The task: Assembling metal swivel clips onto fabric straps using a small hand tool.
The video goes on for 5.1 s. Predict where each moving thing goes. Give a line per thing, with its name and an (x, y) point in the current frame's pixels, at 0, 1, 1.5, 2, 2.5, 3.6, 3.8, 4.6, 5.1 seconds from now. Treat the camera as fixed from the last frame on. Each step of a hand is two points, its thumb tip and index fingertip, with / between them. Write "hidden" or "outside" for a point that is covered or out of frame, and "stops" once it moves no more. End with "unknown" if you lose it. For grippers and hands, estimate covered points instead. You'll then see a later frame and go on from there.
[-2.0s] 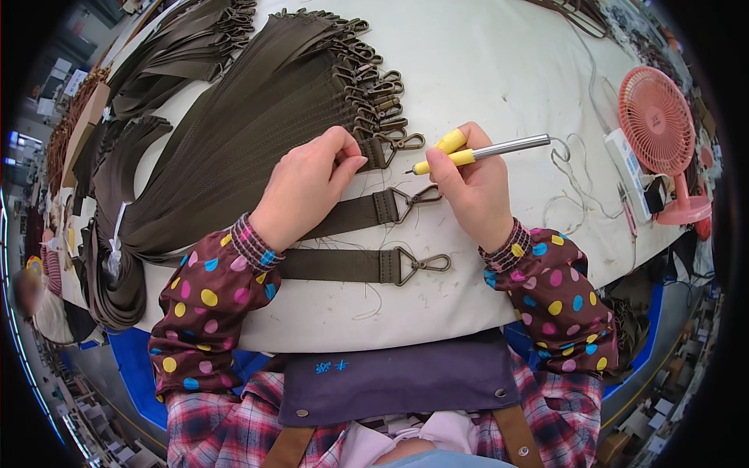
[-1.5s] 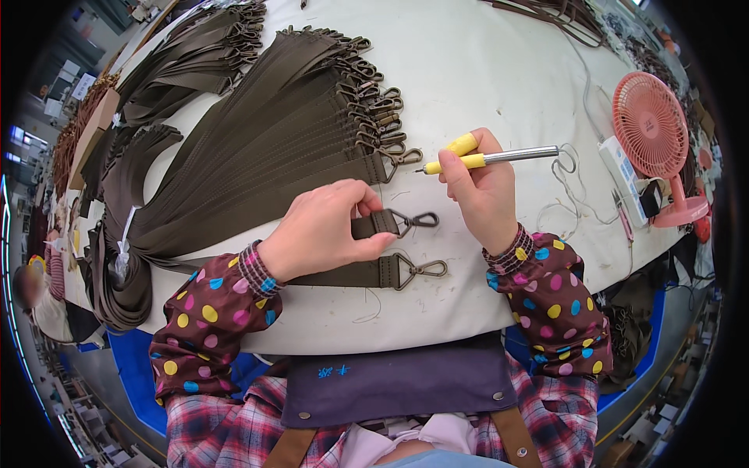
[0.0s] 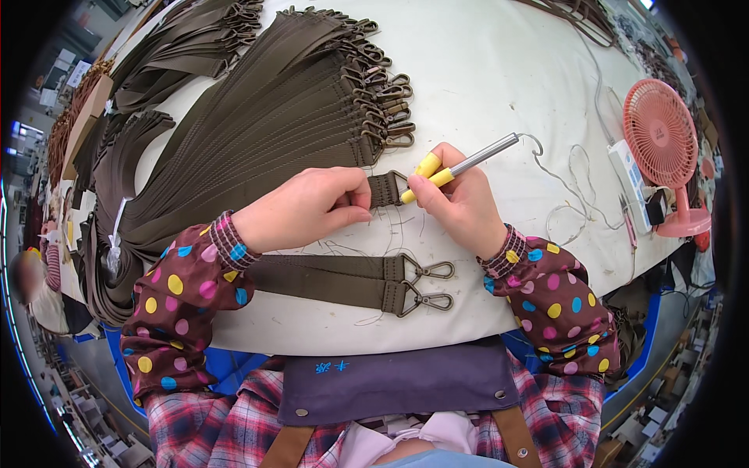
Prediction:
left hand: (361, 217)/(355, 208) (377, 216)/(372, 192) (374, 207)/(366, 198) (374, 208)/(364, 196) (370, 209)/(365, 191) (356, 205)/(356, 178) (375, 212)/(375, 195) (378, 208)/(374, 198) (378, 201)/(371, 191)
right hand: (411, 179)/(422, 180) (418, 169)/(430, 171) (411, 163)/(423, 165) (410, 165)/(422, 167) unknown

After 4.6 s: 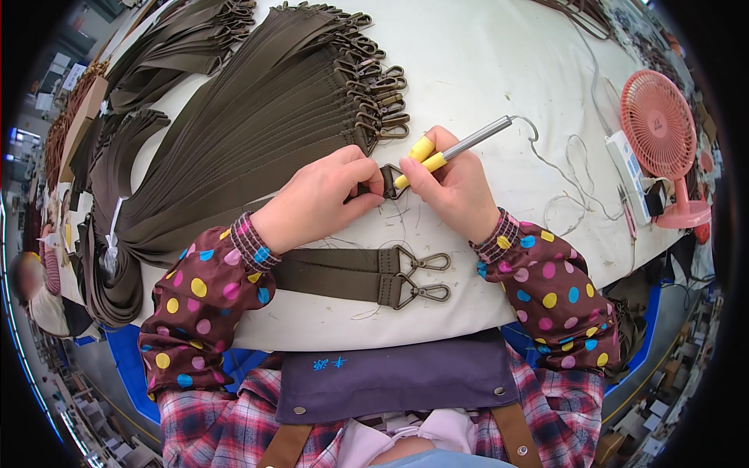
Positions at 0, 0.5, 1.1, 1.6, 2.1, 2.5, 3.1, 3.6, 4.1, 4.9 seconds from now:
yellow and silver corded heat pen: (453, 152) (448, 156) (446, 158) (449, 156) (446, 156) (442, 159) (440, 161) (440, 161) (449, 157) (439, 153)
olive fabric strap with metal swivel clip: (379, 185) (380, 187) (381, 188) (368, 187) (368, 189) (365, 196) stops
right hand: (401, 163)/(417, 165) (396, 169)/(416, 167) (397, 172)/(414, 171) (398, 170)/(415, 166) (391, 171)/(413, 167) (388, 176)/(413, 171) (387, 176)/(412, 172) (387, 175)/(412, 171) (394, 164)/(416, 165) (389, 165)/(412, 162)

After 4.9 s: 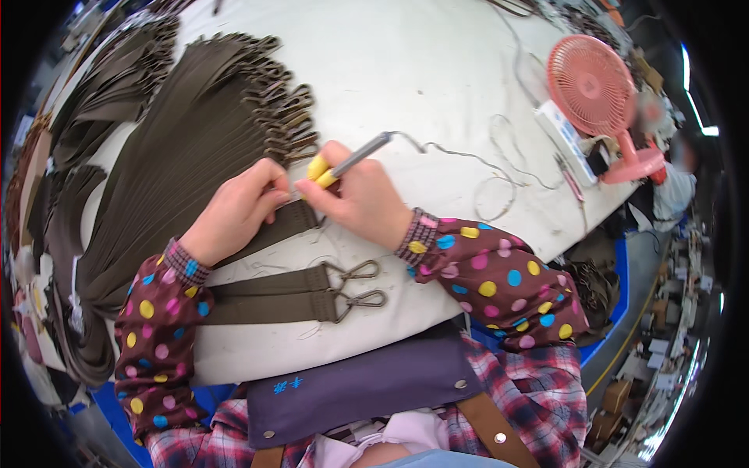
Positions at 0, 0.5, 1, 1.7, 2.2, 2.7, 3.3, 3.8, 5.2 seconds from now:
yellow and silver corded heat pen: (349, 163) (344, 161) (338, 163) (350, 166) (353, 165) (373, 153) (382, 160) (357, 173) (362, 170)
olive fabric strap with metal swivel clip: (284, 223) (282, 225) (274, 224) (286, 222) (285, 222) (296, 220) (279, 217) (293, 209) (286, 213)
left hand: (282, 195)/(278, 193) (279, 210)/(270, 199) (268, 203)/(260, 200) (280, 194)/(270, 196) (271, 194)/(260, 193) (293, 216)/(288, 206) (267, 231)/(253, 220) (288, 229)/(279, 214) (273, 220)/(267, 209)
right hand: (301, 185)/(323, 177) (297, 184)/(318, 176) (293, 185)/(312, 178) (298, 187)/(319, 181) (301, 184)/(321, 178) (317, 162)/(336, 161) (321, 169)/(340, 167) (306, 196)/(325, 187) (310, 191)/(328, 183)

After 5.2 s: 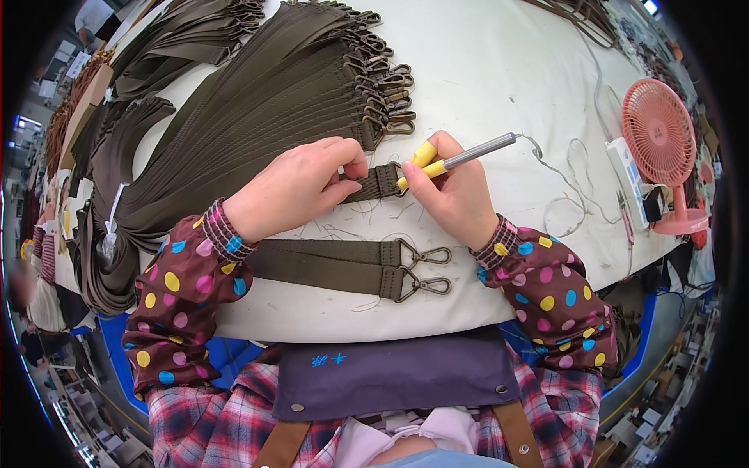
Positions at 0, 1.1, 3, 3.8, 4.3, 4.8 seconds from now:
yellow and silver corded heat pen: (456, 160) (451, 160) (451, 151) (453, 151) (452, 175) (450, 191)
olive fabric strap with metal swivel clip: (372, 184) (372, 192) (373, 187) (369, 187) (365, 187) (375, 201)
left hand: (357, 187)/(353, 176) (382, 182)/(378, 176) (379, 153)/(367, 155) (372, 151)/(359, 148) (341, 143)/(333, 138) (364, 195)/(346, 181)
right hand: (402, 168)/(420, 165) (400, 171)/(420, 168) (399, 155)/(416, 155) (400, 154)/(417, 155) (415, 152)/(419, 139) (431, 198)/(423, 175)

